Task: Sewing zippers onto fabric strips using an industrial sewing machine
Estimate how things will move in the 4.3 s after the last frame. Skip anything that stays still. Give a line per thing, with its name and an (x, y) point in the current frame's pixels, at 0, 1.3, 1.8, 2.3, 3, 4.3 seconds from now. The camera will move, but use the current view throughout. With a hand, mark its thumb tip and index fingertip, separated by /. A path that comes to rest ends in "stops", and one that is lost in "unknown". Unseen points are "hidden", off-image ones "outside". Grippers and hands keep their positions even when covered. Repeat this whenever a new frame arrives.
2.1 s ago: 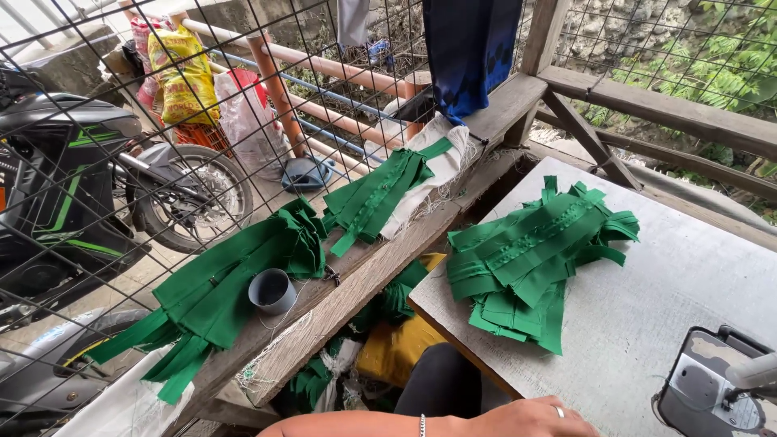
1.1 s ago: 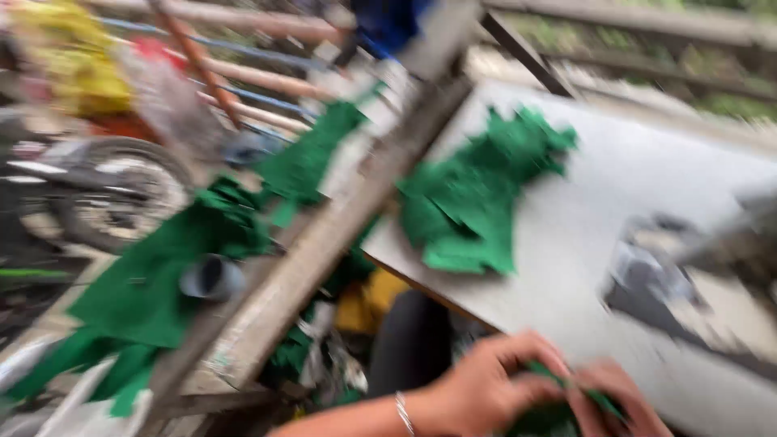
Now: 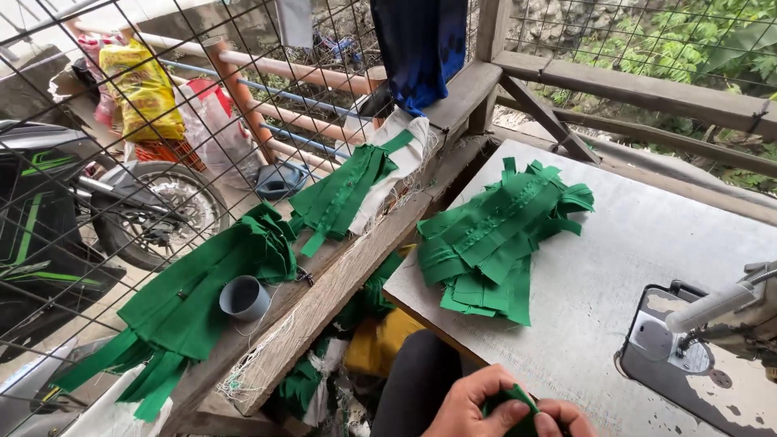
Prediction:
green zippered fabric strip: (516, 410) (564, 341) (566, 341) (570, 341) (578, 337) (582, 316)
left hand: (528, 404)/(526, 404) (659, 386)/(649, 372) (659, 372)/(649, 370) (662, 374)/(659, 353) (651, 393)/(666, 385) (660, 384)/(648, 361)

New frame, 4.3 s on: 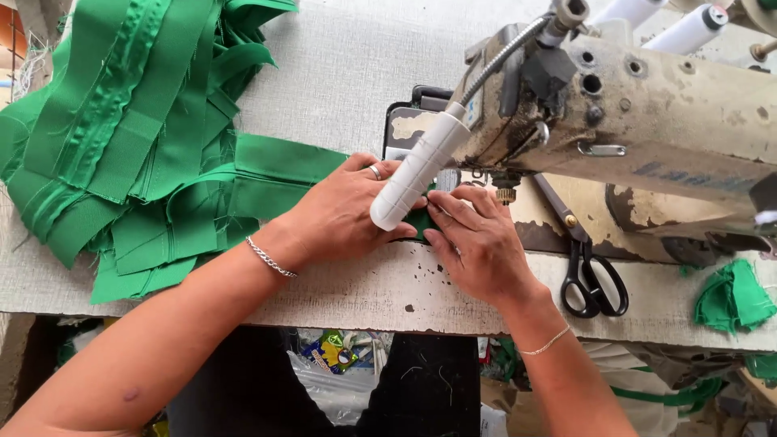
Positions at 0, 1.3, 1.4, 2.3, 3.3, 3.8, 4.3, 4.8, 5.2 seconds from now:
green zippered fabric strip: (325, 188) (327, 179) (329, 177) (335, 163) (326, 173) stops
left hand: (420, 236)/(408, 208) (416, 230)/(422, 191) (416, 223)/(424, 183) (421, 218)/(428, 185) (418, 223)/(425, 196) (430, 207)/(430, 196) (431, 203)/(429, 194) (431, 201)/(418, 197) (429, 198)/(421, 198)
right hand: (430, 232)/(428, 206) (663, 272)/(721, 246) (664, 273)/(721, 247) (676, 254)/(677, 254) (439, 206)/(439, 200) (439, 200)/(437, 205) (445, 198)/(442, 201) (440, 211)/(443, 205) (438, 203)/(435, 198)

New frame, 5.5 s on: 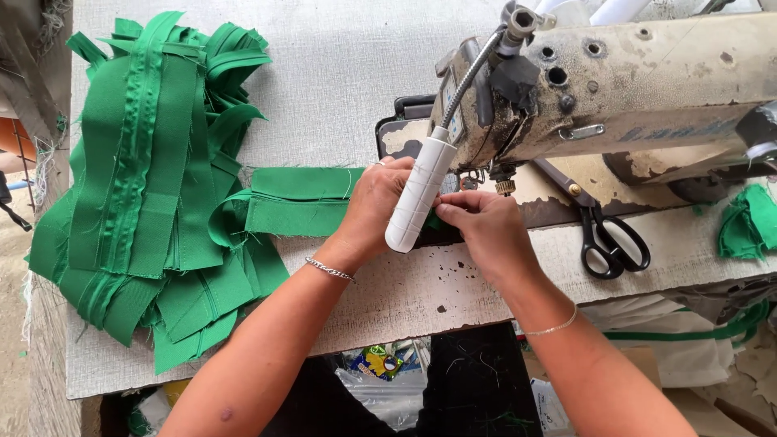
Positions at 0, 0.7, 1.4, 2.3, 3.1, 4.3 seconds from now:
left hand: (434, 196)/(422, 202) (442, 229)/(434, 204) (438, 242)/(433, 228) (447, 263)/(432, 213) (443, 266)/(432, 214) (437, 254)/(431, 199)
right hand: (440, 209)/(438, 202) (452, 210)/(435, 206) (445, 226)/(441, 222) (454, 238)/(443, 215) (442, 208)/(445, 211) (441, 216)/(435, 201)

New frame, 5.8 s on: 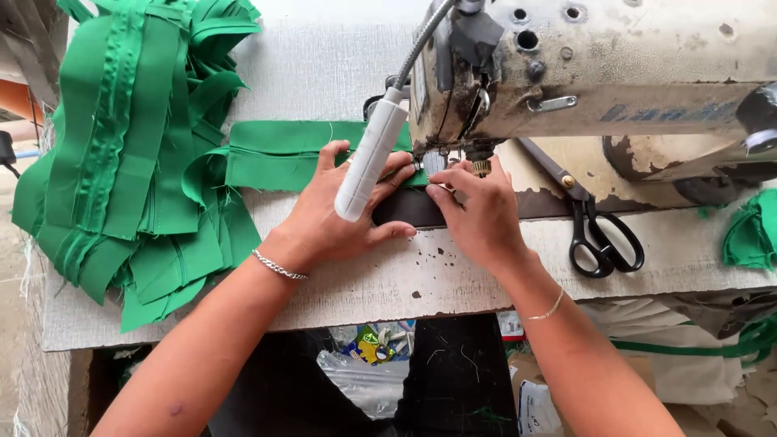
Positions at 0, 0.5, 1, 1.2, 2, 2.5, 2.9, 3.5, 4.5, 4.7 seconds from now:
left hand: (409, 235)/(410, 166) (413, 208)/(406, 166) (418, 171)/(406, 175) (419, 176)/(406, 182) (424, 173)/(417, 170) (416, 180)/(412, 190) (408, 210)/(408, 193) (404, 207)/(409, 181) (416, 183)/(401, 193) (414, 177)/(410, 185)
right hand: (430, 185)/(428, 178) (425, 164)/(433, 180) (444, 164)/(453, 176) (436, 182)/(428, 165) (429, 168)/(429, 170) (424, 179)/(420, 184) (429, 199)/(414, 183) (422, 179)/(431, 177) (428, 179)/(421, 167) (419, 176)/(414, 174)

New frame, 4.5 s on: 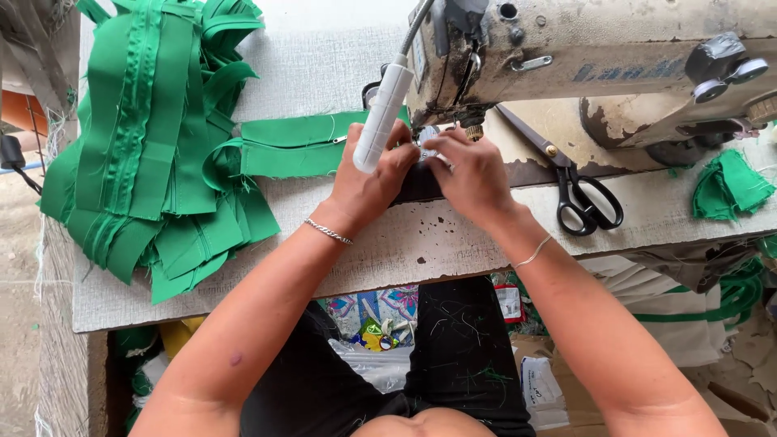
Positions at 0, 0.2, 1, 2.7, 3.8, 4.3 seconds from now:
green zippered fabric strip: (316, 144) (314, 142) (317, 143) (314, 140) (317, 123) (317, 123)
left hand: (419, 155)/(405, 166) (416, 150)/(413, 159) (411, 177)/(409, 161) (413, 177)/(408, 158) (413, 176)/(407, 137) (412, 176)/(406, 136)
right hand: (428, 154)/(422, 143) (420, 151)/(416, 149) (447, 170)/(427, 163) (654, 165)/(671, 146) (631, 171)/(687, 129) (629, 168)/(692, 127)

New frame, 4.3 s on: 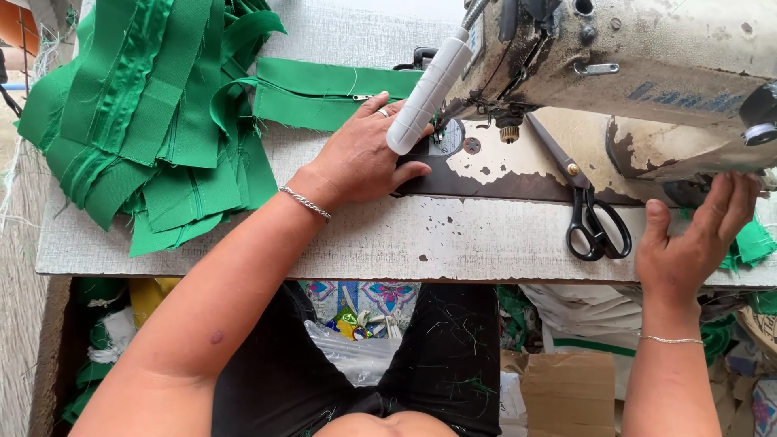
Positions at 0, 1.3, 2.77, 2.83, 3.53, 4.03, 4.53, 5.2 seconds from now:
green zippered fabric strip: (340, 97) (335, 115) (337, 112) (336, 112) (338, 97) (335, 100) (318, 89) (339, 231)
black-handled scissors: (580, 187) (580, 187) (580, 187) (580, 187) (580, 187) (580, 187) (581, 182) (461, 296)
left hand: (430, 172)/(429, 129) (420, 169)/(411, 154) (428, 176)/(425, 161) (427, 175)/(421, 164) (430, 166)/(412, 155) (425, 164)/(411, 148) (434, 141)/(412, 84) (343, 276)/(373, 232)
right hand: (651, 204)/(723, 174) (446, 143)/(451, 157) (439, 168)/(441, 163) (439, 170)/(438, 161) (473, 165)/(464, 162) (649, 204)/(694, 176) (571, 234)/(577, 211) (478, 342)/(471, 305)

